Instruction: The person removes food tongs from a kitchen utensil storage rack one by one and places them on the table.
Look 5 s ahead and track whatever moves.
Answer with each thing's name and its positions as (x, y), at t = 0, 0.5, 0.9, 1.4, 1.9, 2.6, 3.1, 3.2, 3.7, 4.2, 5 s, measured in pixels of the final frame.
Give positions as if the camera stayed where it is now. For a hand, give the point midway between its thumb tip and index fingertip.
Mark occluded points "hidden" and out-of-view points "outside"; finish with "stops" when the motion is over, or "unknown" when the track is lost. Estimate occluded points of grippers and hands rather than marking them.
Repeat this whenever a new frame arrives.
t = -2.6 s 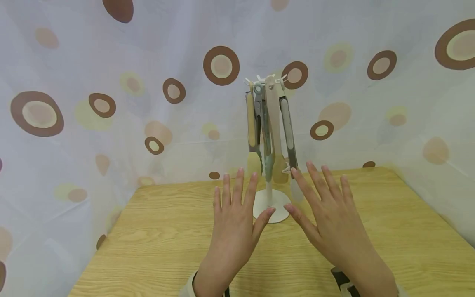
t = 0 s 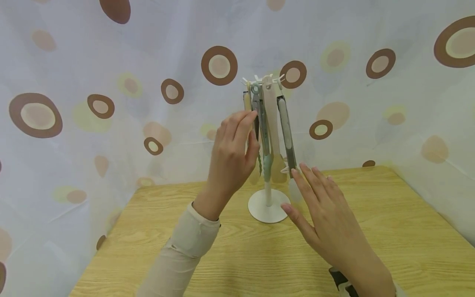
left hand: (259, 124) (255, 108) (257, 101) (259, 89) (264, 86) (264, 87) stops

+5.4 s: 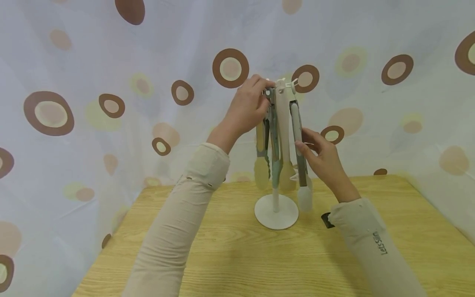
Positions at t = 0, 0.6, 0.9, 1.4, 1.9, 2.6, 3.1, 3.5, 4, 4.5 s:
steel tongs with white tips: (299, 149) (302, 147) (306, 146) (313, 147) (323, 150) (338, 155) (355, 165) (364, 175) (376, 186) (381, 200)
right hand: (302, 137) (305, 134) (308, 134) (314, 135) (325, 136) (340, 142) (354, 149) (363, 157) (372, 166) (372, 175)

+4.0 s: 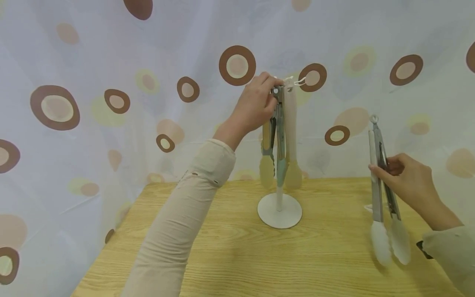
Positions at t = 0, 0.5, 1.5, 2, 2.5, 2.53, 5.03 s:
steel tongs with white tips: (382, 187) (387, 201) (389, 219) (387, 221) (389, 224) (389, 224) (385, 233)
right hand: (378, 166) (378, 177) (376, 193) (374, 197) (376, 202) (376, 202) unknown

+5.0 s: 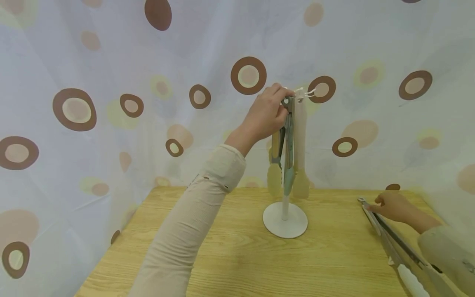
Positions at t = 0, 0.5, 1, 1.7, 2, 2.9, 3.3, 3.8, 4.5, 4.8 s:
beige plastic tongs: (300, 145) (300, 145) (300, 145) (300, 145) (299, 145) (300, 146) (302, 147) (305, 146) (310, 146) (317, 145)

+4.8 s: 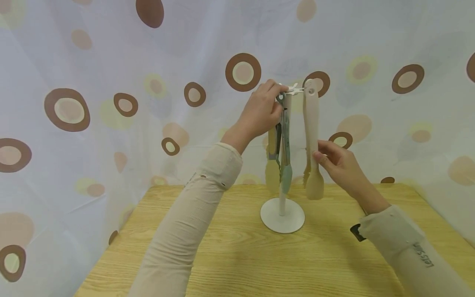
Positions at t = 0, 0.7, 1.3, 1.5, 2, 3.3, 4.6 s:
beige plastic tongs: (312, 140) (326, 143) (333, 158) (335, 163) (339, 176) (350, 208) (358, 232)
right hand: (315, 150) (325, 150) (333, 160) (335, 165) (339, 173) (347, 200) (354, 226)

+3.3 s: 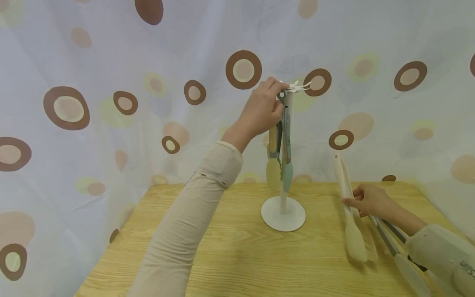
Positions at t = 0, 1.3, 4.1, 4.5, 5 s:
beige plastic tongs: (351, 206) (359, 230) (355, 239) stops
right hand: (348, 198) (355, 224) (351, 218) (341, 206) (323, 174)

